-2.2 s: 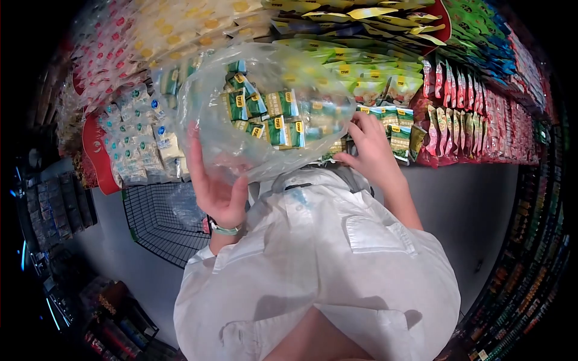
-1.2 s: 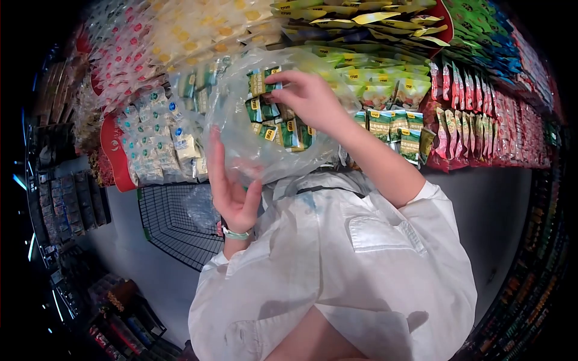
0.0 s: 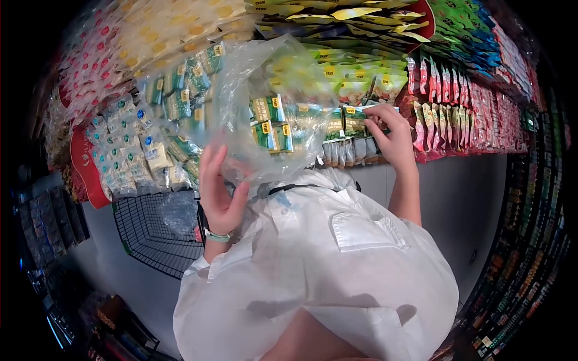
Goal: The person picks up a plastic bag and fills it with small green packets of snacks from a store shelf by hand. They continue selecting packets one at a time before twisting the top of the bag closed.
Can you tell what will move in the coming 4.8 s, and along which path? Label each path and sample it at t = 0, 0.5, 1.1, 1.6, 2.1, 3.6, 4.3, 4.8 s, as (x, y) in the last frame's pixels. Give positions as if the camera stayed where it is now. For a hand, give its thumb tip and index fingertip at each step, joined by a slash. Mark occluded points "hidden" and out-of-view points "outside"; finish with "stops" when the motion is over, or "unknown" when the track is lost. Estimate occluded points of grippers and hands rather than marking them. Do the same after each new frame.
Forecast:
clear plastic bag: (257, 113) (258, 112) (256, 116) (256, 117) (250, 118) (271, 112) (268, 114) (262, 117)
small green snack packet: (388, 141) (388, 141) (389, 136) (286, 88) (255, 80) (258, 93) stops
small green snack packet: (405, 139) (405, 139) (405, 139) (405, 139) (405, 139) (405, 137) (407, 137) (342, 106)
left hand: (245, 182)/(222, 144) (217, 178)/(186, 148) (219, 181)/(183, 151) (240, 192)/(211, 150) (231, 194)/(200, 155) (261, 192)/(223, 147) (256, 194)/(221, 152) (254, 199)/(209, 154)
right hand: (367, 122)/(367, 113) (391, 138)/(392, 114) (388, 138)/(393, 127) (303, 91)/(297, 88) (274, 88)/(266, 78) (412, 128)/(411, 120) (418, 134)/(412, 129) (361, 93)/(360, 85)

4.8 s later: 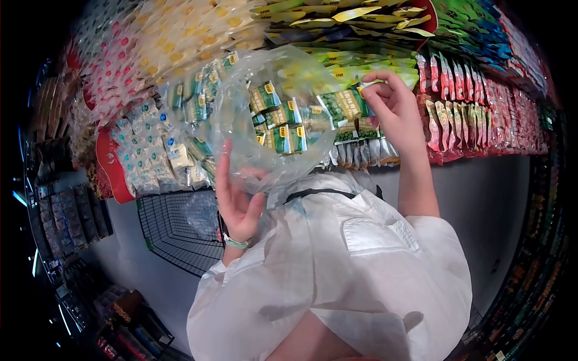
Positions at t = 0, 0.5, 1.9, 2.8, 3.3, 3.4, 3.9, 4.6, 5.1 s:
clear plastic bag: (269, 117) (265, 121) (259, 118) (252, 120) (246, 121) (245, 121) (254, 116) (259, 111) (255, 114)
small green snack packet: (346, 105) (261, 87) hidden hidden hidden hidden hidden hidden hidden
small green snack packet: hidden hidden (318, 154) (371, 124) (267, 106) (261, 108) (256, 116) stops
left hand: (262, 194)/(220, 152) (258, 197)/(216, 157) (222, 177)/(174, 155) (241, 192)/(196, 164) (251, 195)/(229, 167) (251, 195)/(230, 168) (251, 183)/(237, 158) (230, 174)/(199, 147) (244, 180)/(219, 156)
right hand: (365, 91)/(364, 83) (272, 76)/(270, 73) (316, 164)/(315, 136) (378, 120)/(384, 114) (279, 115)/(274, 101) (279, 119)/(270, 105) (306, 111)/(296, 103) (355, 133)/(354, 110) (353, 127)/(354, 105)

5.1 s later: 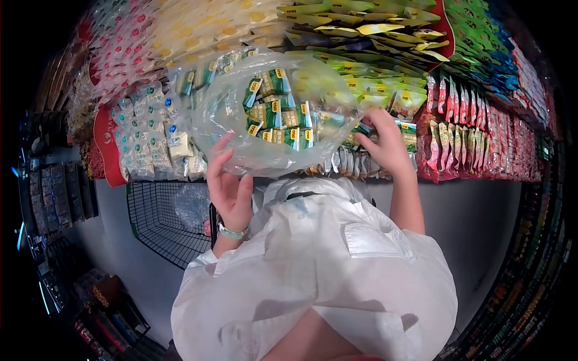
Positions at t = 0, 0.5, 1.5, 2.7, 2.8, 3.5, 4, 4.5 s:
clear plastic bag: (271, 113) (239, 124) (226, 126) (258, 124) (259, 122) (251, 120) (239, 122) (251, 123)
small green snack packet: (366, 132) (378, 107) hidden hidden hidden hidden hidden hidden
small green snack packet: hidden hidden hidden (368, 134) (370, 134) (393, 121) hidden hidden
left hand: (251, 177)/(229, 149) (287, 189)/(272, 148) (290, 200)/(284, 160) (278, 187)/(267, 154) (278, 186)/(269, 153) (290, 200)/(291, 166) (289, 204)/(286, 168) (285, 201)/(279, 165)
right hand: (359, 137)/(363, 117) (395, 116)/(395, 108) (266, 145)/(250, 129) (371, 134)/(372, 122) (372, 137)/(373, 119) (408, 114)/(409, 111) (273, 111)/(264, 102) (300, 114)/(295, 109)

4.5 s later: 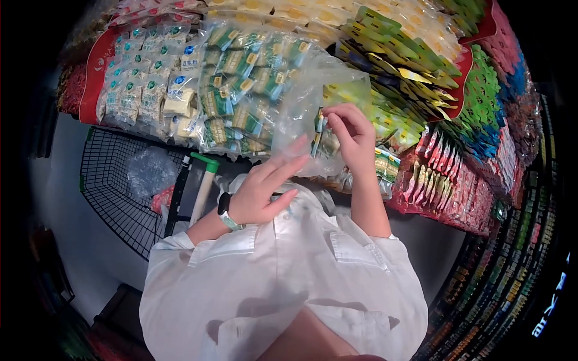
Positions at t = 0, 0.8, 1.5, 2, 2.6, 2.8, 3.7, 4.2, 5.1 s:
clear plastic bag: (291, 106) (298, 106) (289, 104) (290, 107) (303, 104) (305, 105) (290, 102) stops
small green snack packet: hidden (380, 159) (355, 121) hidden hidden hidden hidden hidden hidden
small green snack packet: hidden hidden hidden hidden (388, 153) (388, 153) (402, 163) (395, 152) hidden
left hand: (293, 192)/(308, 155) (296, 189)/(313, 160) (310, 211)/(339, 178) (311, 213)/(336, 178) (293, 204)/(312, 180) (300, 210)/(320, 177) (299, 219)/(321, 193) (297, 216)/(317, 186) (292, 209)/(314, 179)
right hand: (332, 117)/(327, 111) (378, 164)/(387, 150) (368, 130)/(371, 123) (313, 135)/(307, 125) (388, 158)/(389, 149) (389, 168)/(385, 155) (409, 167)/(407, 164) (411, 148)/(412, 145) (315, 95)/(313, 93)

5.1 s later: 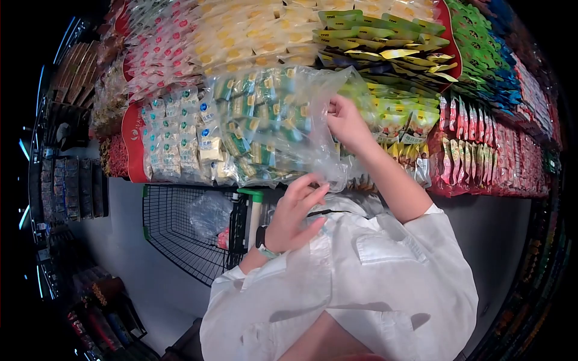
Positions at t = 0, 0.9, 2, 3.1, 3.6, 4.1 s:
clear plastic bag: (287, 125) (321, 121) (290, 122) (284, 125) (272, 121) (295, 125)
small green snack packet: hidden hidden hidden hidden (331, 149) (364, 144)
left hand: (318, 218)/(326, 186) (288, 158)/(282, 159) (324, 190)/(344, 164) (227, 150)/(177, 117) (194, 145)/(154, 123) (257, 180)/(228, 133)
right hand: (313, 111)/(312, 109) (367, 151)/(372, 140) (338, 117)/(337, 108) (360, 156)/(359, 141) (332, 147)/(339, 132) (370, 141)/(375, 134)

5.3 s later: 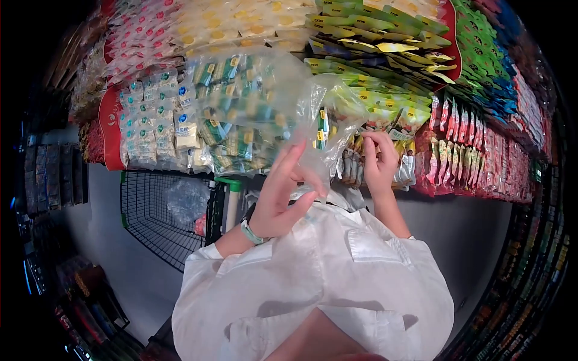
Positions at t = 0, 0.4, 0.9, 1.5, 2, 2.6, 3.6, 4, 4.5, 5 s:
clear plastic bag: (275, 117) (271, 119) (262, 114) (274, 115) (253, 116) (243, 120) (222, 136) (188, 148) (163, 285) (270, 314)
small green snack packet: hidden hidden (308, 160) (403, 136) hidden hidden hidden hidden hidden hidden
left hand: (314, 196)/(302, 135) (234, 168)/(174, 116) (187, 160)/(138, 118) (295, 217)/(296, 139) (322, 228)/(331, 146) (296, 212)/(292, 155) (205, 187)/(209, 184) (150, 199)/(141, 189) (206, 279)/(123, 220) (255, 280)/(244, 242)
right hand: (368, 139)/(364, 135) (323, 157)/(325, 137) (302, 159)/(310, 132) (409, 135)/(417, 140) (312, 131)/(311, 120) (359, 139)/(368, 130) (261, 43)/(251, 76) unknown

